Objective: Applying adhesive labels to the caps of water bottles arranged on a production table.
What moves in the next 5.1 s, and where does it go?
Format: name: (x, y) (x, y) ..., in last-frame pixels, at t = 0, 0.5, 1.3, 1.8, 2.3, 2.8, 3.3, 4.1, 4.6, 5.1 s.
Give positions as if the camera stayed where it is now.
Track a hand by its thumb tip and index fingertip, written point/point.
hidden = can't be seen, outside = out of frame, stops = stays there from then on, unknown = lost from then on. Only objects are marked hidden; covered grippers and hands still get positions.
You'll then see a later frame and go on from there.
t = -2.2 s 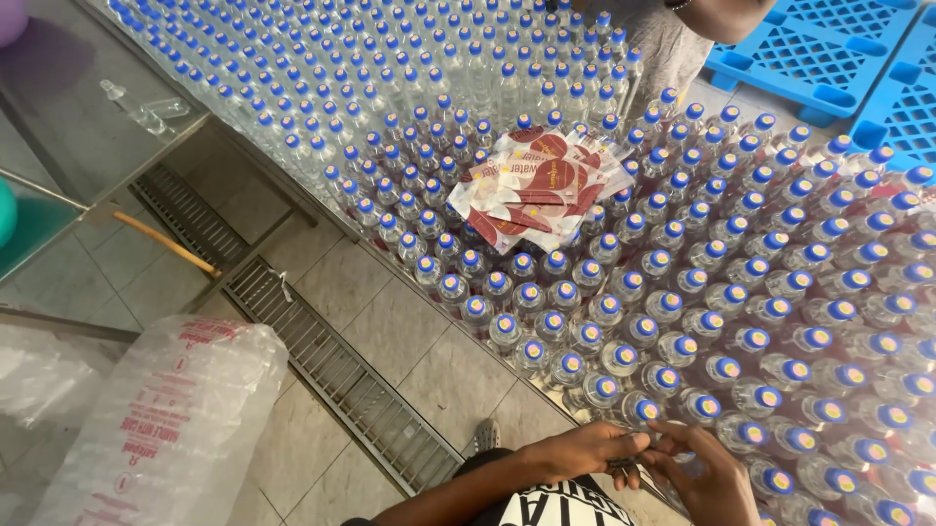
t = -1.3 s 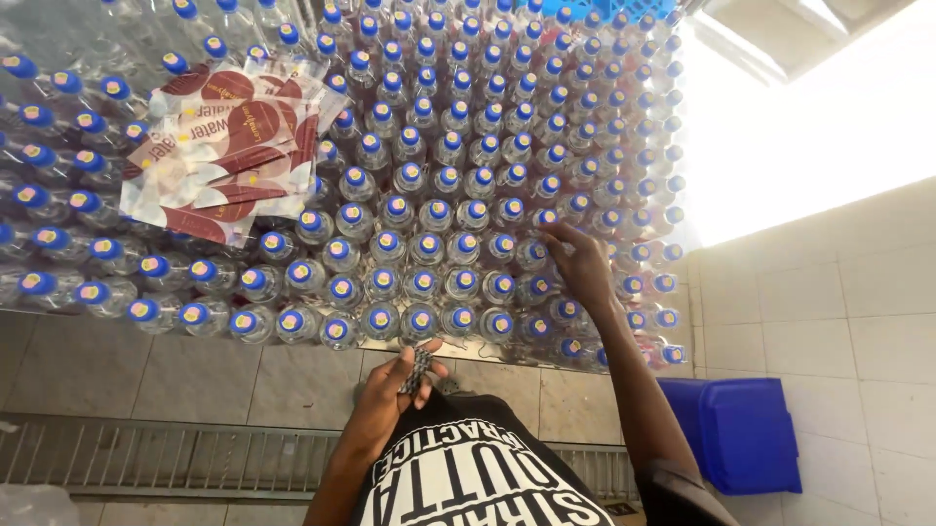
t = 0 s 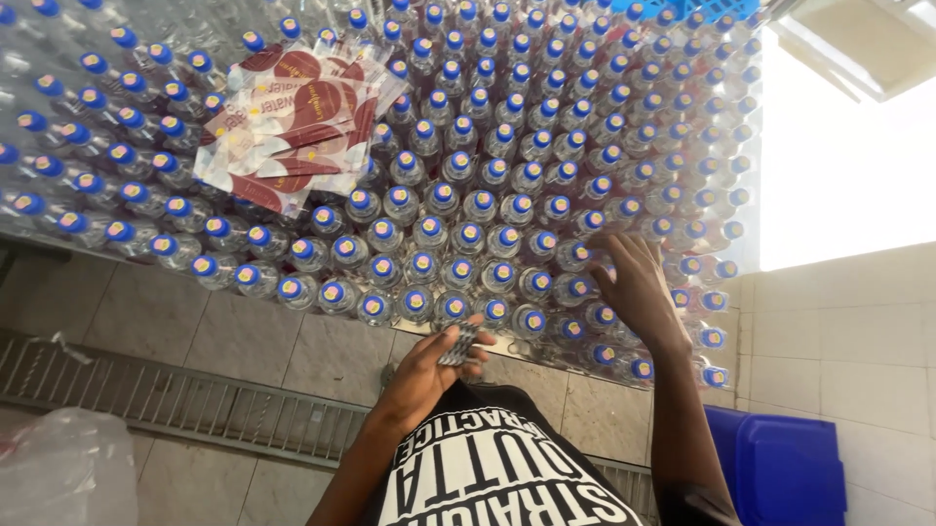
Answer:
bundle of small black-and-clear cap labels: (458, 346) (488, 361) (436, 364) (436, 364) (447, 367) (454, 365) (477, 361) (465, 354) (462, 355) (457, 361)
left hand: (453, 329)/(479, 318) (486, 341)/(513, 351) (429, 347)/(457, 336) (430, 340)/(458, 340) (442, 348)/(468, 341) (446, 348)/(477, 345) (477, 349)/(494, 363) (461, 336)/(486, 343) stops
right hand: (585, 273)/(586, 248) (500, 349)/(500, 322) (550, 229)/(550, 218) (553, 248)/(552, 240) (550, 248)/(537, 224) (477, 350)/(503, 332) (485, 359)/(468, 327) (497, 341)/(494, 318) stops

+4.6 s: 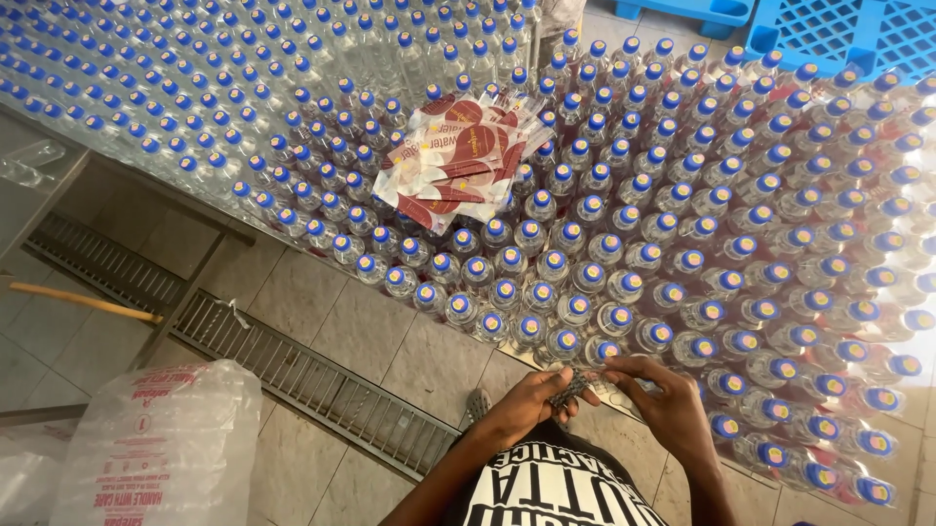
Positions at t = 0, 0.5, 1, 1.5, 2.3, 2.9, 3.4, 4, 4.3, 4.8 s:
bundle of small black-and-clear cap labels: (570, 387) (565, 391) (567, 393) (572, 397) (566, 393) (565, 389) (580, 390) (612, 398) (586, 363) (513, 320)
left hand: (570, 371)/(592, 379) (567, 371)/(593, 376) (567, 373)/(591, 380) (575, 378)/(596, 385) (565, 374)/(589, 379) (562, 369)/(585, 373) (580, 371)/(605, 374) (618, 379)/(632, 398) (594, 348)/(608, 378) (522, 301)/(541, 315)
right hand: (610, 382)/(607, 364) (615, 378)/(610, 364) (643, 361)/(649, 350) (707, 335)/(710, 328) (677, 316)/(674, 305) (670, 344)/(671, 337) (662, 354)/(670, 335) (622, 389)/(627, 372) (632, 351)/(642, 336) (744, 255)/(749, 249)

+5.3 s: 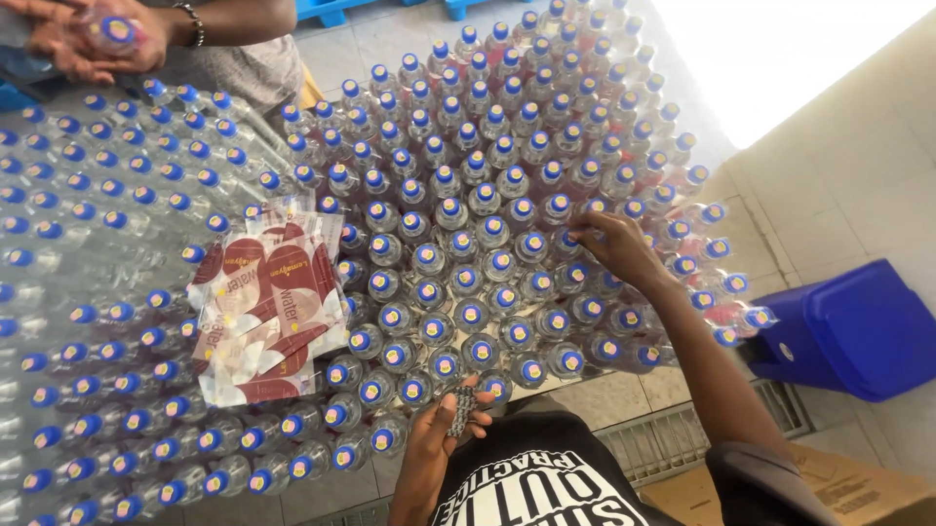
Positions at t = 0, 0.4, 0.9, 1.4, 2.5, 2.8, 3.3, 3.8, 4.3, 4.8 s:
bundle of small black-and-clear cap labels: (461, 411) (493, 392) (518, 380) (525, 373) (496, 380) (483, 386) (457, 399) (463, 400) (461, 404) (459, 393)
left hand: (451, 392)/(474, 377) (485, 371)/(503, 362) (509, 361)/(527, 351) (513, 358)/(534, 343) (485, 365)/(505, 347) (473, 371)/(496, 354) (443, 384)/(464, 363) (451, 383)/(472, 365) (449, 388)/(472, 368) (446, 377)/(472, 358)
right hand: (571, 237)/(571, 227) (578, 244)/(576, 240) (578, 247)/(570, 227) (561, 321)/(552, 297) (525, 343)/(517, 324) (543, 219)/(541, 211) (534, 237)/(530, 227) (540, 249)/(525, 219) (545, 248)/(522, 242) (524, 300)/(514, 283)

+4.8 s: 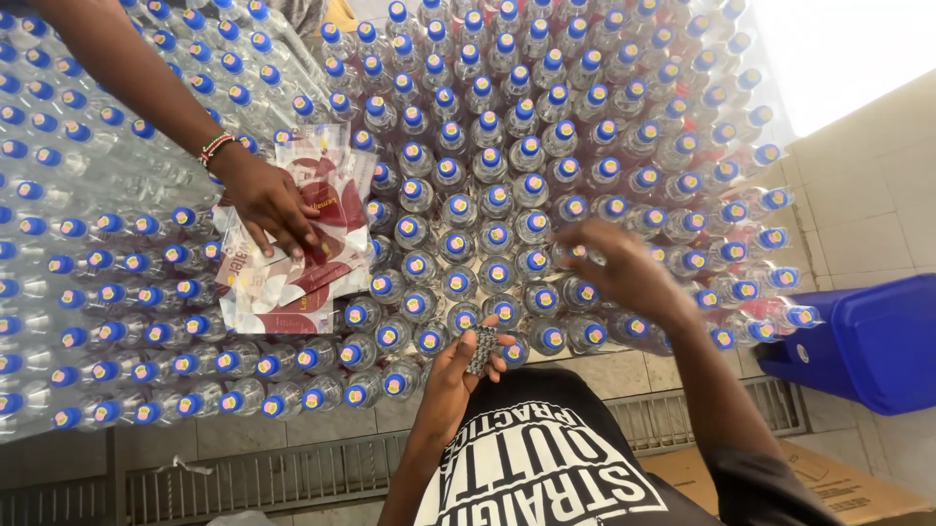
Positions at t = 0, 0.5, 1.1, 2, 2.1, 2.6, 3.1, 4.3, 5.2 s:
bundle of small black-and-clear cap labels: (481, 349) (498, 358) (485, 353) (291, 358) (327, 358) (417, 362) (426, 361) (445, 351) (418, 373)
left hand: (470, 331)/(497, 316) (491, 333)/(520, 351) (478, 333)/(503, 316) (259, 355)/(288, 313) (306, 351)/(331, 314) (395, 347)/(425, 319) (408, 347)/(438, 320) (425, 335)/(457, 310) (392, 372)/(426, 329)
right hand: (562, 263)/(554, 244) (500, 350)/(496, 328) (533, 245)/(530, 230) (531, 195)/(526, 192) (531, 195)/(528, 191) (536, 215)/(536, 210) (548, 214)/(534, 210) (542, 231)/(517, 198) (588, 243)/(582, 204)

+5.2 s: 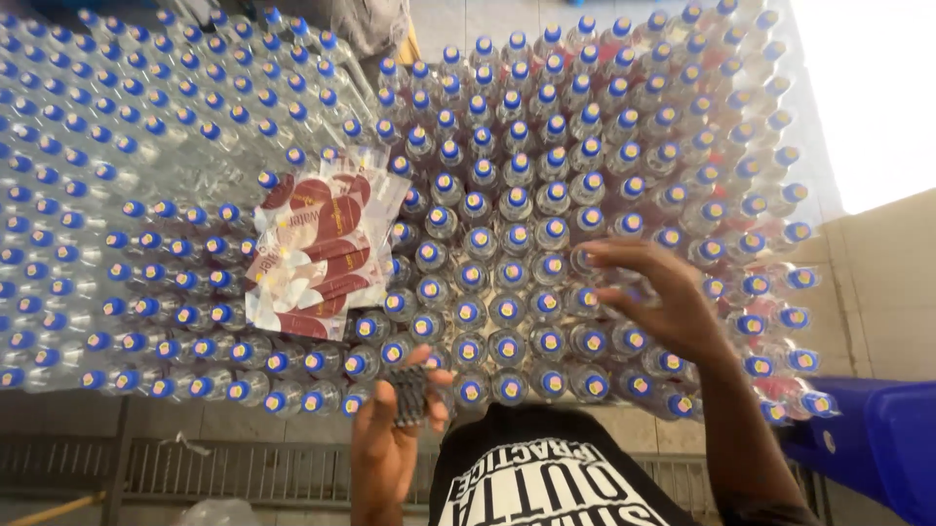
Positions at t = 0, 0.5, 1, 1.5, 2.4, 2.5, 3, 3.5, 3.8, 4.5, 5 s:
bundle of small black-and-clear cap labels: (409, 396) (506, 361) (489, 420) (425, 438) (447, 418) (461, 393) (479, 378) (459, 403) (431, 405) (425, 405) (418, 403)
left hand: (384, 390)/(425, 354) (488, 341)/(517, 332) (487, 396)/(508, 421) (418, 420)/(452, 404) (434, 407)/(468, 376) (453, 391)/(477, 362) (503, 376)/(501, 353) (458, 385)/(472, 368) (434, 395)/(450, 376) (432, 396)/(448, 377) (422, 393)/(438, 376)
right hand: (593, 296)/(591, 258) (584, 348)/(588, 327) (493, 407)/(494, 385) (474, 412)/(475, 398) (522, 319)/(529, 306) (504, 336)/(508, 326) (503, 389)/(518, 352) (569, 311)/(573, 296) (542, 290)/(543, 279) (553, 291)/(552, 284) (556, 287)/(555, 281)

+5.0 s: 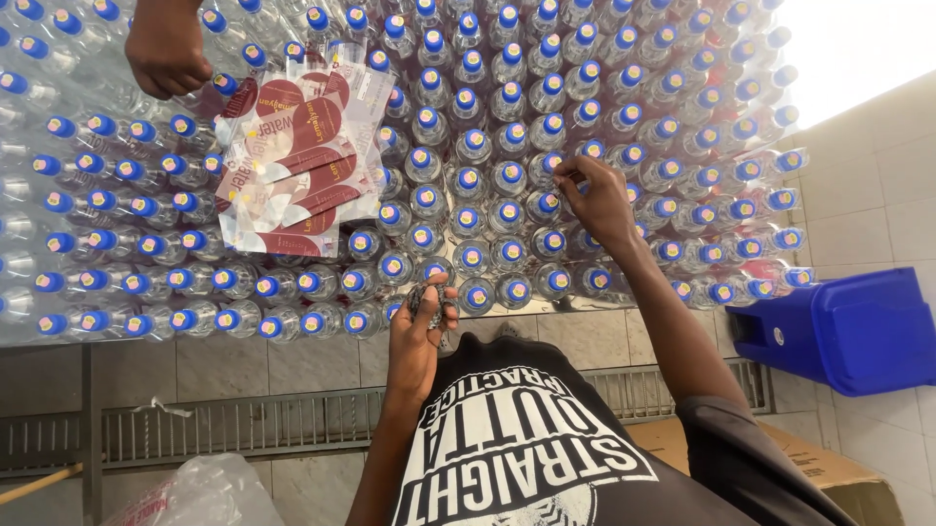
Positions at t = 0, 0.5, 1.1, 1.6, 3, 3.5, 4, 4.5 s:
bundle of small black-and-clear cap labels: (427, 304) (426, 300) (434, 299) (458, 303) (472, 319) (465, 319) (469, 321) (445, 305)
left hand: (431, 291)/(444, 276) (432, 288)/(445, 273) (434, 286)/(448, 270) (454, 292)/(471, 273) (491, 312)/(498, 299) (484, 312)/(493, 300) (487, 311)/(498, 304) (463, 295)/(478, 285)
right hand: (556, 180)/(555, 173) (557, 189)/(556, 192) (557, 215)/(553, 201) (557, 218)/(532, 192) (551, 221)/(545, 207) (554, 248)/(556, 236) (554, 254)/(554, 244) (563, 251)/(548, 232)

